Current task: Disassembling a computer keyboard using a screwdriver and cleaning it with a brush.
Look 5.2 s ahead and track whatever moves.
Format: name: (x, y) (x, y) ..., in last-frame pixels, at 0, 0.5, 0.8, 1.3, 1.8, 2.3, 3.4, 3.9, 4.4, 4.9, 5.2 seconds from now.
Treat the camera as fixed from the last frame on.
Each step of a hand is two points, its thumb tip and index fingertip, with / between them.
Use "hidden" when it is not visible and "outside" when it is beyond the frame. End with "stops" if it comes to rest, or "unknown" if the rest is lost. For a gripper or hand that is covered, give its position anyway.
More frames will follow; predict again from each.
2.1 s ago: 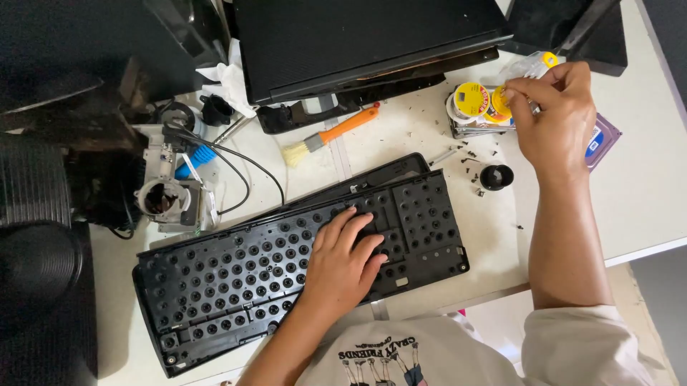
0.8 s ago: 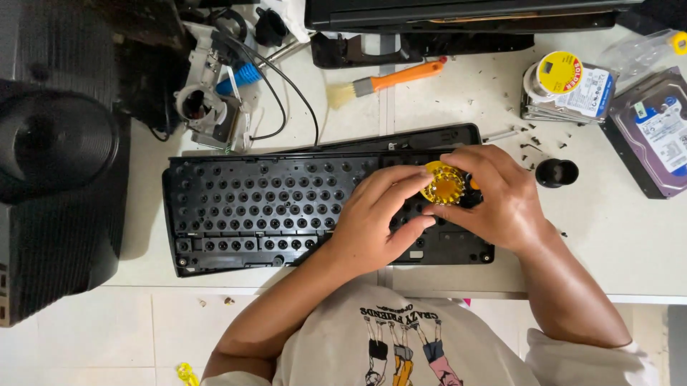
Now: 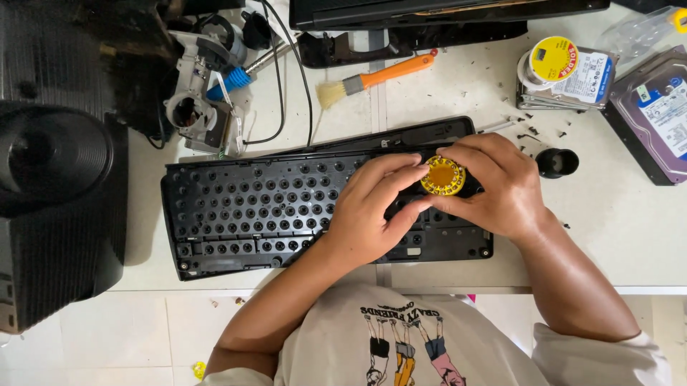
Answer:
yellow screwdriver bit holder: (442, 176) (443, 174) (441, 178) (439, 180) (442, 176) (440, 177) (599, 65) (609, 68) stops
orange and black screwdriver: hidden hidden hidden hidden (477, 188) (476, 186) (623, 92) (586, 196) (458, 174) (450, 179) (451, 181)
small metal screwdriver bit: hidden hidden hidden hidden hidden (433, 211) (389, 171) (394, 173) (407, 184) (400, 174) (403, 176)
left hand: (428, 199)/(428, 165) (426, 198)/(429, 189) (423, 196)/(428, 192) (425, 196)/(423, 201) (417, 194)/(421, 212) (422, 202)/(423, 209) (386, 176)/(386, 168) (391, 178)/(385, 172) (409, 189)/(401, 179) (395, 178)/(398, 170) (396, 177)/(399, 169)
right hand: (424, 188)/(442, 151) (424, 192)/(446, 150) (421, 199)/(442, 154) (421, 195)/(438, 157) (436, 192)/(455, 156) (430, 188)/(464, 149) (573, 77)/(648, 38) (572, 151)/(562, 162) (492, 160)/(466, 152) (438, 180)/(442, 168) (440, 181)/(440, 172)

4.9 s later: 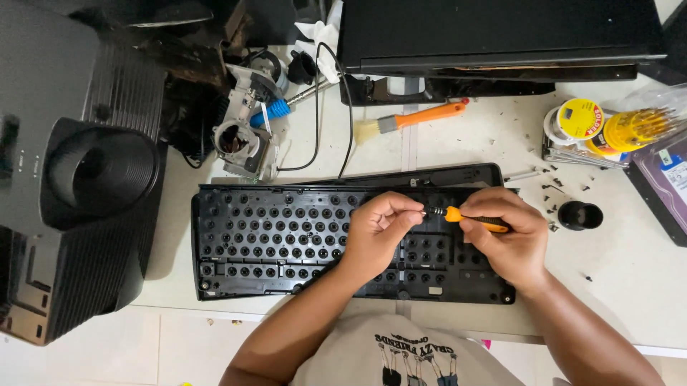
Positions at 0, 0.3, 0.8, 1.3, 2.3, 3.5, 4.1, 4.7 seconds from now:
orange and black screwdriver: (472, 220) (474, 223) (475, 233) (622, 203) (581, 224) (639, 230) (635, 223) (578, 235)
small metal screwdriver bit: (424, 211) (427, 213) (430, 226) (564, 163) (517, 206) (549, 212) (553, 224) (517, 259)
black and silver keyboard top half: (356, 243) (356, 243) (356, 243) (356, 243) (353, 234) (351, 234) (356, 241) (336, 261)
left hand: (418, 214)/(421, 207) (420, 213)/(423, 206) (429, 225)/(431, 213) (412, 233)/(418, 212) (464, 197)/(441, 180) (474, 215)/(456, 182) (484, 227)/(466, 204) (467, 230)/(467, 246)
right hand: (460, 220)/(465, 209) (462, 221)/(463, 212) (458, 232)/(462, 226) (598, 205)/(617, 194) (565, 224)/(615, 206) (680, 248)/outside outside (547, 229)/(563, 189)

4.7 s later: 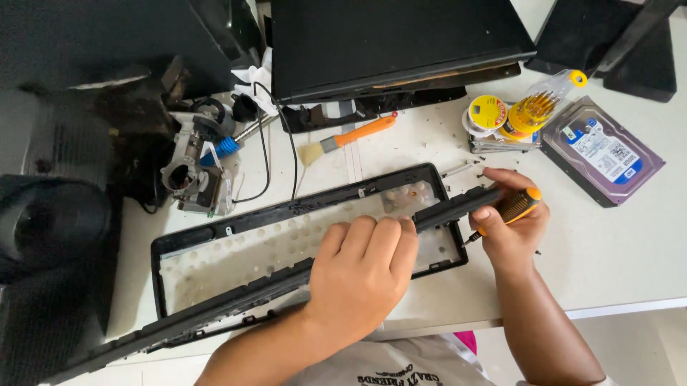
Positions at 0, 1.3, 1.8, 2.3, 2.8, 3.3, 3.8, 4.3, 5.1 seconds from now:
orange and black screwdriver: (509, 211) (535, 204) (506, 191) (494, 193) (427, 237) (412, 236) (406, 234) (402, 241) (564, 224)
small metal screwdriver bit: (465, 244) (482, 240) (466, 228) (433, 217) (384, 238) (373, 231) (371, 230) (432, 232) (529, 234)
black and silver keyboard top half: (301, 279) (305, 248) (317, 249) (317, 247) (309, 230) (309, 230) (310, 231) (306, 231) (331, 216)
left hand: (398, 218)/(401, 232) (379, 192)/(376, 186) (378, 190)/(368, 189) (382, 188)/(361, 184) (361, 164)/(344, 162) (360, 164)/(340, 165) (359, 163)/(340, 163) (361, 164)/(339, 164) (388, 150)/(356, 152)
right hand: (480, 210)/(489, 174) (563, 211)/(532, 167) (533, 182)/(515, 153) (475, 189)/(515, 164) (418, 237)/(444, 225) (405, 238)/(427, 229) (387, 233)/(412, 226) (386, 240)/(405, 235) (588, 202)/(575, 210)

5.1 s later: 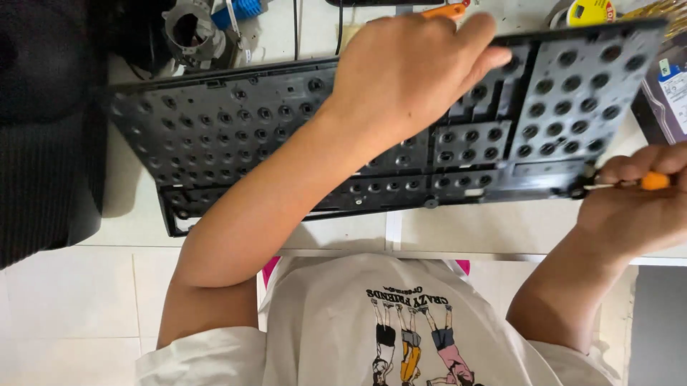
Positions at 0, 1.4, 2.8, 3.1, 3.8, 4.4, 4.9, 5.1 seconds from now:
orange and black screwdriver: (644, 182) (595, 170) hidden (565, 168) (621, 140) (575, 137) (576, 141) (562, 145)
black and silver keyboard top half: (376, 131) (359, 157) (436, 119) (432, 50) (389, 166) (388, 177) (376, 179) (364, 184)
left hand: (503, 51)/(456, 47) (217, 144)/(237, 113) (491, 74)/(451, 52) outside (345, 252)/(313, 287) (348, 236)/(364, 206) (471, 133)/(462, 114) (485, 134)/(453, 141)
right hand: (686, 163)/(665, 169) (573, 166)/(559, 160) outside (567, 174)/(532, 130) (584, 138)/(584, 105) (550, 139)/(562, 106) (547, 145)/(559, 119) (537, 148)/(544, 127)

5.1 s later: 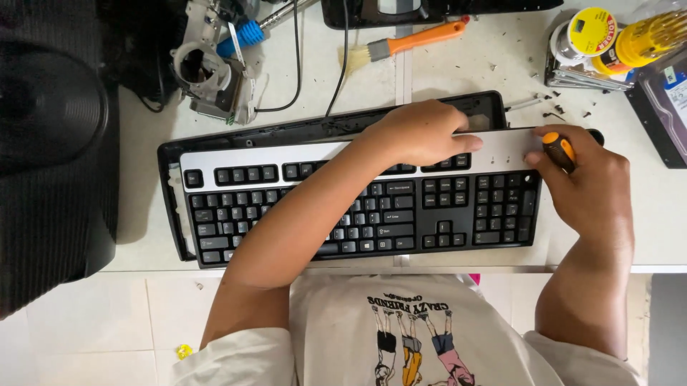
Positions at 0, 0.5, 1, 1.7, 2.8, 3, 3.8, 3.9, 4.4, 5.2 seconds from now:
orange and black screwdriver: (559, 151) (549, 153) (528, 163) (502, 177) (490, 172) (495, 174) (500, 174) (511, 179) (513, 188) hidden
small metal screwdriver bit: hidden (512, 158) (476, 164) (472, 162) (465, 162) (468, 164) (466, 162) (467, 164) (471, 165) hidden
left hand: (479, 144)/(449, 152) (462, 141)/(464, 139) (466, 153)/(467, 133) (463, 152)/(465, 135) (470, 131)/(445, 132) (476, 138)/(446, 133) (476, 136)/(448, 132) (476, 138)/(449, 132) (457, 162)/(448, 132) (460, 156)/(450, 130)
right hand: (534, 155)/(540, 133) (554, 171)/(562, 139) (528, 170)/(560, 156) (484, 178)/(501, 163) (490, 174)/(491, 164) (493, 175)/(495, 172) (490, 173)/(491, 162) (493, 178)/(496, 166) (494, 183)/(501, 173) (482, 151)/(502, 160)

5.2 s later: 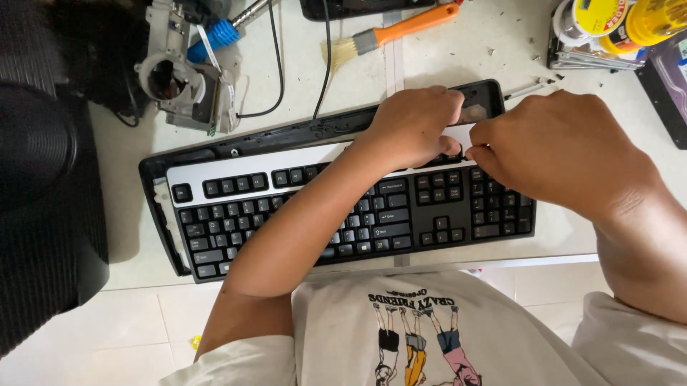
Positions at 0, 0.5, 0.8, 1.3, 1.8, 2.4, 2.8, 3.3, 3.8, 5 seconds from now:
orange and black screwdriver: hidden hidden (472, 172) (481, 178) (477, 163) (473, 159) (480, 162) (471, 161) (473, 156) hidden
black and silver keyboard top half: (353, 199) (352, 200) (350, 199) (352, 198) (352, 197) (350, 199) (350, 198) (351, 197) (348, 194) (376, 197)
left hand: (458, 150)/(447, 123) (456, 151)/(442, 129) (452, 145)/(439, 132) (453, 156)/(441, 126) (456, 161)/(444, 125) (450, 170)/(445, 125) (449, 164)/(467, 123) (450, 157)/(457, 150) (448, 157)/(452, 151) (457, 126)/(446, 126)
right hand: (480, 148)/(502, 155) (507, 173)/(490, 174) (489, 167)/(486, 174) (482, 184)/(489, 181) (500, 152)/(496, 168) (498, 157)/(480, 161) (489, 173)/(489, 164) (502, 161)/(493, 171) (486, 158)/(486, 163) (468, 142)/(458, 124)

